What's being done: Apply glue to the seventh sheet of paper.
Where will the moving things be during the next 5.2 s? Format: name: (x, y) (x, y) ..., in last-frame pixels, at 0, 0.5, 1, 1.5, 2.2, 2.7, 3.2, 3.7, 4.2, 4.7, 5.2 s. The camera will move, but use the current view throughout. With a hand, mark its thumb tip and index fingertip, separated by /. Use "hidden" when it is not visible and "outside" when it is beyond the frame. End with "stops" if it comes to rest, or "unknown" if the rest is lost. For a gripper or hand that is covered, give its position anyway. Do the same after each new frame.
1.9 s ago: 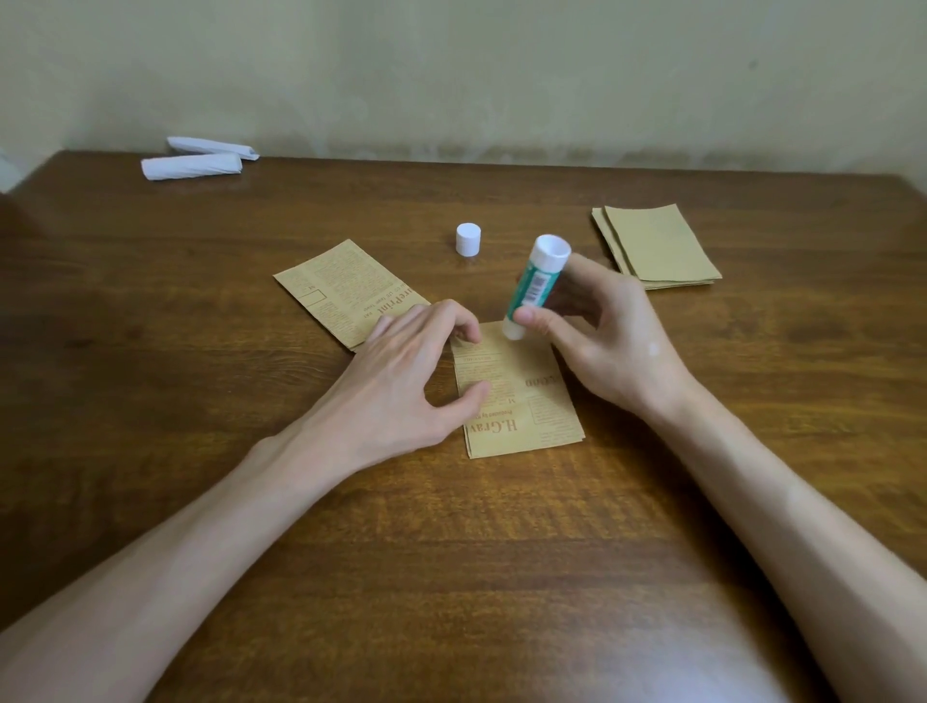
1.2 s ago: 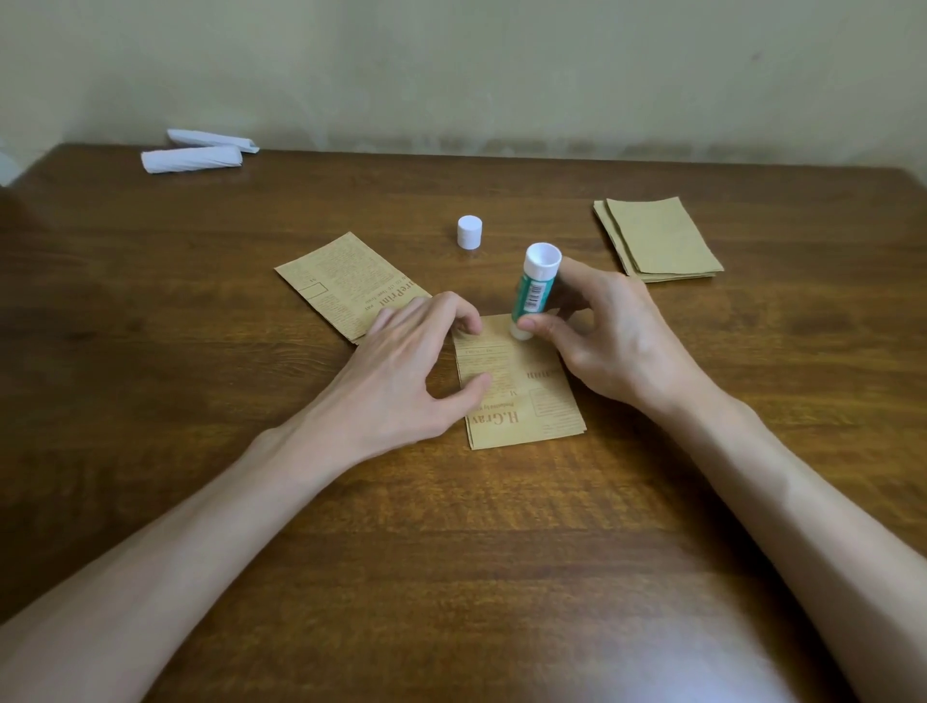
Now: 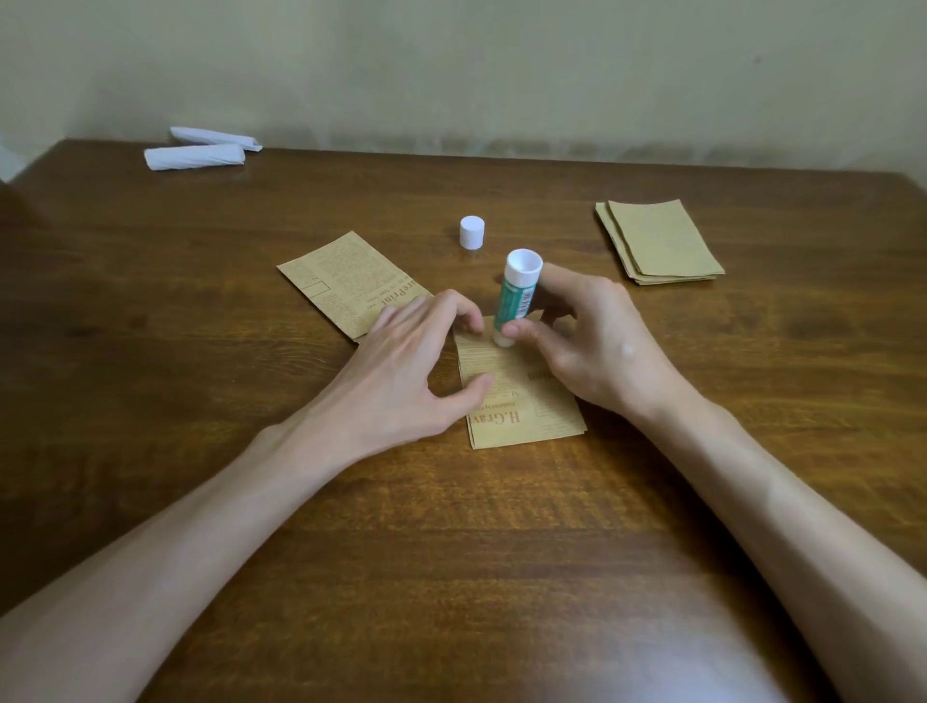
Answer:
green and white glue stick: (516, 296) (531, 297) (552, 296) (587, 287) (514, 309) (536, 308) (564, 303) (554, 283) (511, 303) (524, 296) (552, 295)
printed brown kraft paper: (519, 380) (519, 379) (517, 380) (519, 379) (520, 382) (519, 380) (519, 378) (513, 367) stops
right hand: (503, 326)/(505, 298) (522, 328)/(532, 300) (541, 327)/(551, 294) (570, 309)/(581, 269) (496, 337)/(513, 306) (526, 334)/(528, 306) (553, 328)/(555, 297) (531, 308)/(544, 275) (489, 331)/(511, 302) (505, 320)/(521, 304) (536, 320)/(544, 289)

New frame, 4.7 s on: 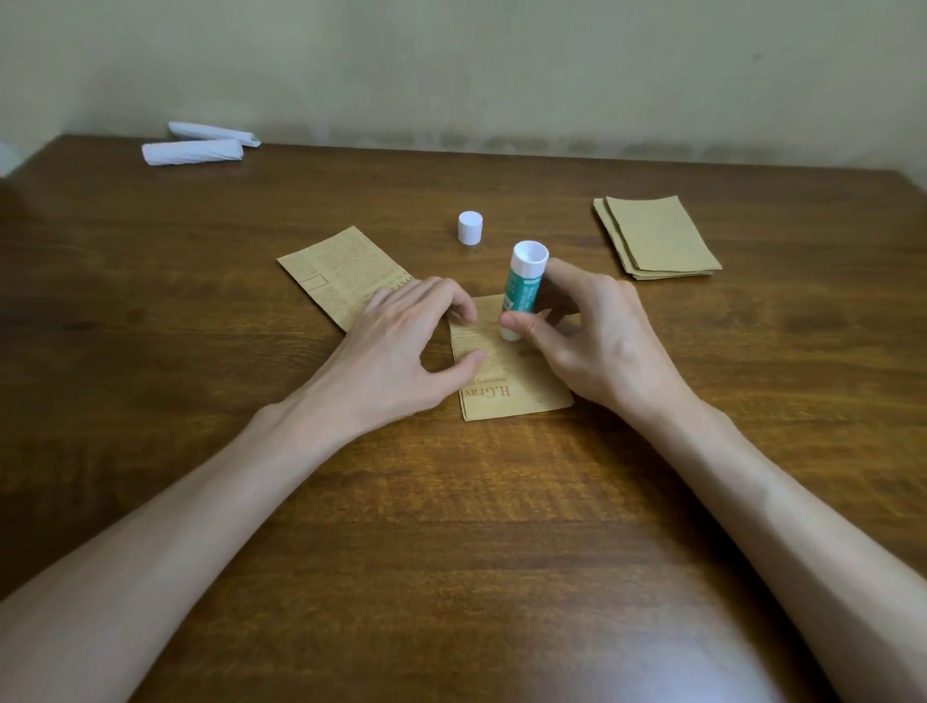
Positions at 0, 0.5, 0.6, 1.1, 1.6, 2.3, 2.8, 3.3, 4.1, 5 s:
green and white glue stick: (521, 290) (550, 289) (553, 290) (599, 253) (512, 297) (546, 300) (569, 296) (525, 304) (544, 306) (588, 269)
left hand: (484, 353)/(471, 320) (483, 353)/(471, 318) (483, 353)/(471, 319) (483, 353)/(470, 318) (484, 354)/(470, 317) (482, 354)/(469, 316) (482, 353)/(475, 323) (484, 353)/(482, 335) stops
right hand: (503, 313)/(519, 297) (533, 314)/(542, 284) (539, 314)/(547, 285) (567, 276)/(579, 251) (496, 326)/(506, 289) (538, 327)/(537, 298) (556, 324)/(557, 288) (503, 329)/(508, 308) (531, 330)/(530, 298) (563, 292)/(567, 268)

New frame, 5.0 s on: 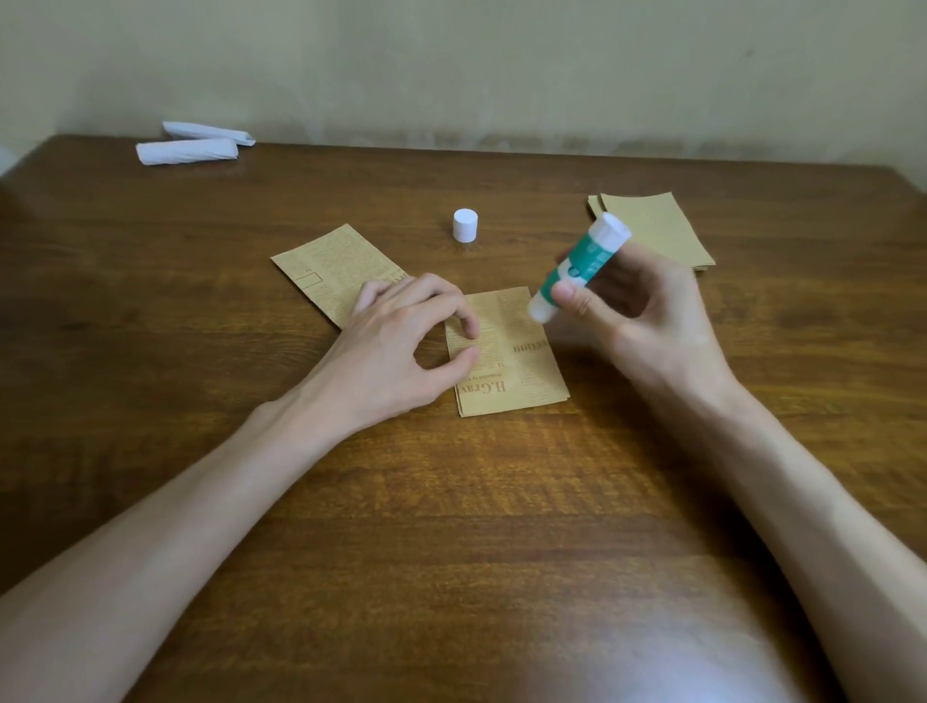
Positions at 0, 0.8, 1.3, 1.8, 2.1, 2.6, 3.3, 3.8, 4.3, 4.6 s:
green and white glue stick: (581, 265) (523, 304) (559, 300) (536, 283) (500, 297) (513, 297) (548, 293) (521, 292) (517, 297) (532, 295)
printed brown kraft paper: (504, 349) (495, 354) (502, 348) (495, 342) (479, 342) (484, 338) (491, 337) (487, 331) (486, 331) (496, 328)
left hand: (479, 349)/(474, 334) (477, 348)/(472, 329) (477, 346)/(473, 330) (471, 339)/(468, 324) (466, 333)/(461, 317) (467, 335)/(463, 319) (467, 335)/(464, 321) (475, 324)/(472, 311) stops
right hand: (556, 288)/(561, 265) (508, 333)/(517, 311) (539, 328)/(546, 296) (521, 304)/(523, 278) (494, 327)/(496, 288) (499, 329)/(505, 292) (531, 323)/(536, 283) (510, 318)/(509, 281) (504, 329)/(501, 291) (514, 324)/(520, 291)

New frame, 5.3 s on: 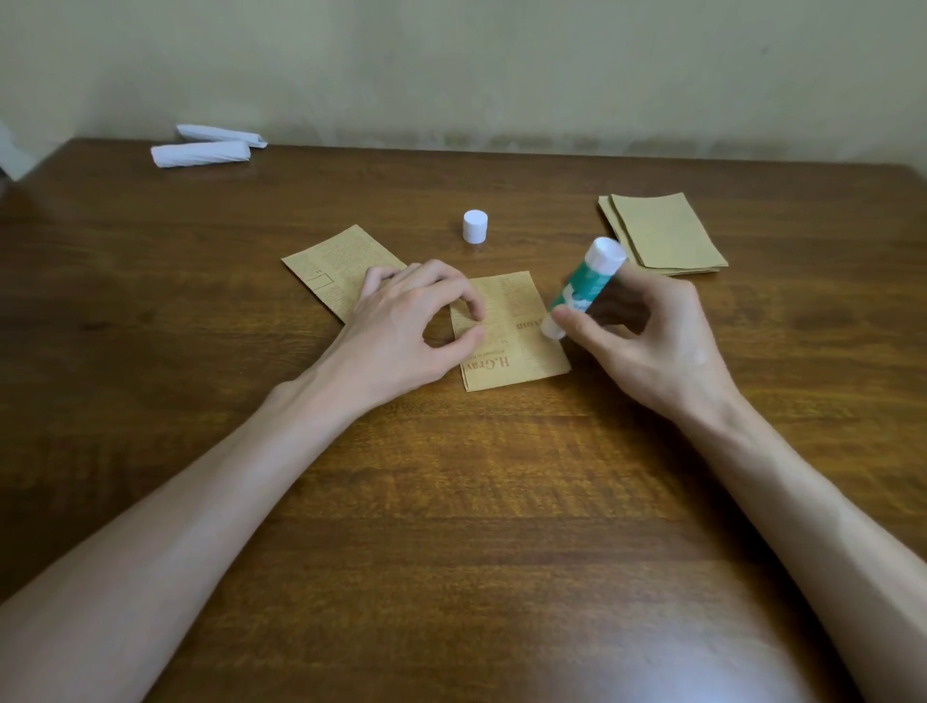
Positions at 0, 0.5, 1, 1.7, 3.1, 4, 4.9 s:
green and white glue stick: (584, 287) (530, 305) (540, 307) (570, 302) (525, 319) (573, 282) (563, 312)
left hand: (483, 327)/(481, 314) (483, 326)/(481, 311) (483, 326)/(480, 312) (483, 320)/(482, 320) (488, 342)/(484, 329) stops
right hand: (563, 306)/(569, 275) (512, 339)/(524, 305) (520, 340)/(525, 309) (552, 335)/(553, 301) (512, 341)/(514, 310) (561, 304)/(558, 284) (547, 335)/(551, 308)

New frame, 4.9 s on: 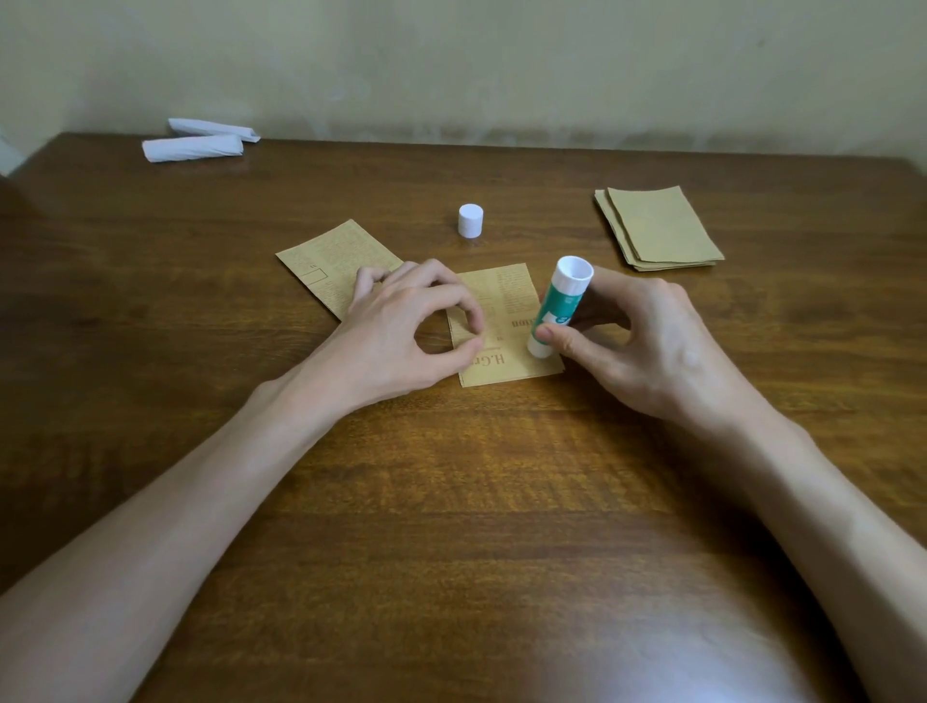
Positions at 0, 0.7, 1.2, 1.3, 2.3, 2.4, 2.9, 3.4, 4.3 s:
green and white glue stick: (559, 306) (561, 296) (535, 315) (533, 319) (569, 311) (585, 294) (533, 316) (540, 328) (601, 284)
right hand: (543, 330)/(547, 303) (547, 315)/(548, 295) (525, 340)/(512, 299) (529, 344)/(515, 306) (550, 338)/(553, 300) (565, 317)/(568, 293) (521, 345)/(514, 314) (525, 367)/(523, 324) (579, 310)/(584, 288)

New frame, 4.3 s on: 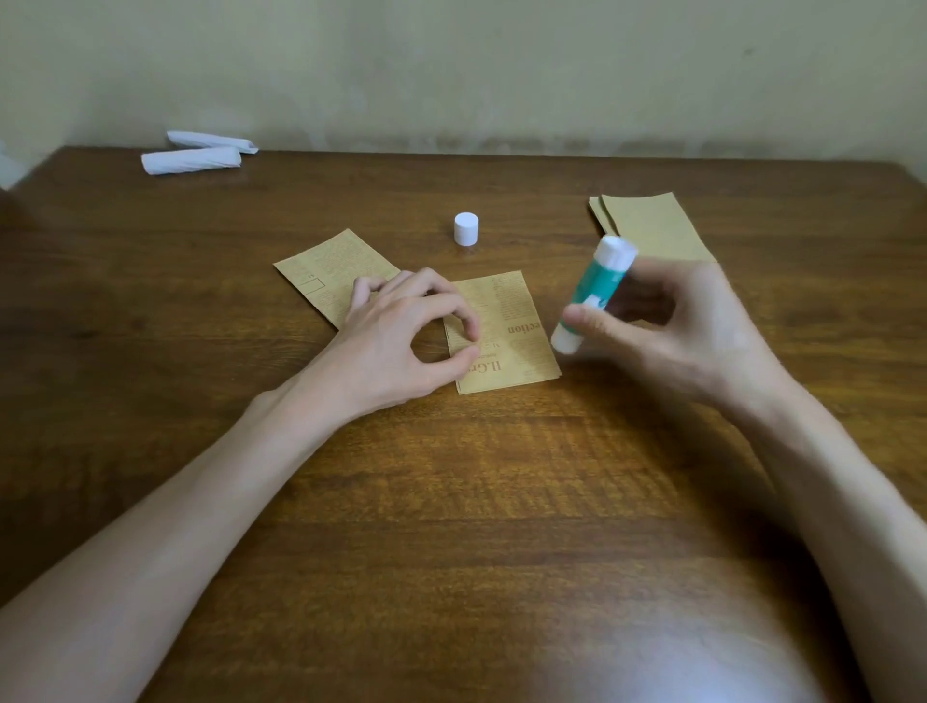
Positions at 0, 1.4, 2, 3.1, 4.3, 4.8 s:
green and white glue stick: (594, 291) (481, 328) (468, 324) (542, 279) (508, 304) (483, 319)
printed brown kraft paper: (500, 330) (503, 339) (497, 322) (488, 338) (478, 320) (460, 335)
left hand: (480, 349)/(476, 336) (462, 343)/(474, 318) (459, 341)/(477, 315) (467, 345)/(476, 336) (466, 344)/(479, 334) (444, 326)/(452, 319)
right hand: (573, 317)/(577, 295) (475, 360)/(477, 314) (460, 356)/(466, 316) (524, 308)/(524, 274) (501, 335)/(496, 298) (472, 349)/(476, 315)

